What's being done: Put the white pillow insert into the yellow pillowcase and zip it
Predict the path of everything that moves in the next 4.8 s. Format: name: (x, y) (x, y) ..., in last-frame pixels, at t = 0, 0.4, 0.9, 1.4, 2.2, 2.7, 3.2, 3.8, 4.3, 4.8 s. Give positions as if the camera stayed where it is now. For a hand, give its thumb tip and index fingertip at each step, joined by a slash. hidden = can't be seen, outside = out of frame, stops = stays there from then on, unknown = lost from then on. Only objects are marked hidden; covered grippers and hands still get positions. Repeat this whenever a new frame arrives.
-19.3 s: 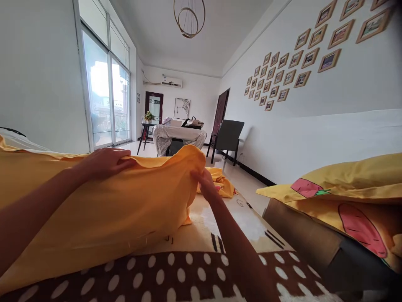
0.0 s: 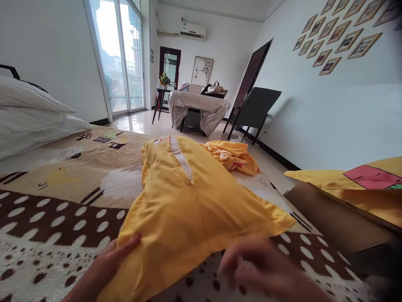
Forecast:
yellow pillowcase: (188, 206) (177, 194) (173, 205) (173, 202) (174, 201) (210, 139) (229, 148) (196, 134) (185, 187) (173, 205)
white pillow insert: (180, 159) (169, 159) (167, 166) (169, 167) (170, 161) (165, 144) (218, 198) (239, 202) (219, 211) (195, 183)
right hand: (246, 234)/(229, 240) (221, 200)/(222, 208) (237, 218)/(239, 229) (220, 198)/(217, 204) (210, 179)/(207, 187) (263, 102)/(259, 117) (267, 73)/(263, 74) (308, 18)/(325, 59) (225, 130)/(230, 136) (221, 201)/(215, 193)

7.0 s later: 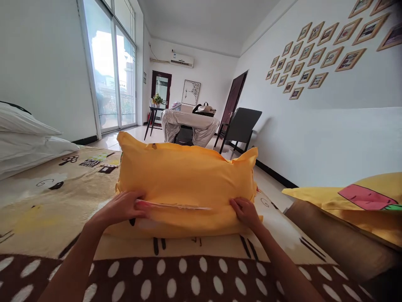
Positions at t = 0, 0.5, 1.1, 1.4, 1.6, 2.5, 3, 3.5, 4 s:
yellow pillowcase: (185, 189) (183, 185) (188, 187) (190, 189) (192, 189) (196, 194) stops
white pillow insert: (179, 207) hidden hidden hidden hidden hidden (191, 234) stops
left hand: (149, 210)/(137, 207) (149, 221)/(135, 230) (118, 211)/(122, 205) (120, 209)/(113, 213) (115, 213)/(112, 217) (102, 228)/(107, 229) (101, 232)/(106, 232) (107, 232)/(104, 233) (109, 228)/(107, 230)
right hand: (230, 198)/(231, 208) (172, 217)/(171, 214) (177, 218)/(178, 223) (181, 219)/(179, 227) (180, 225)/(177, 232) (168, 251)/(172, 245) (122, 242)/(113, 243) (115, 233)/(114, 241) (120, 233)/(115, 241)

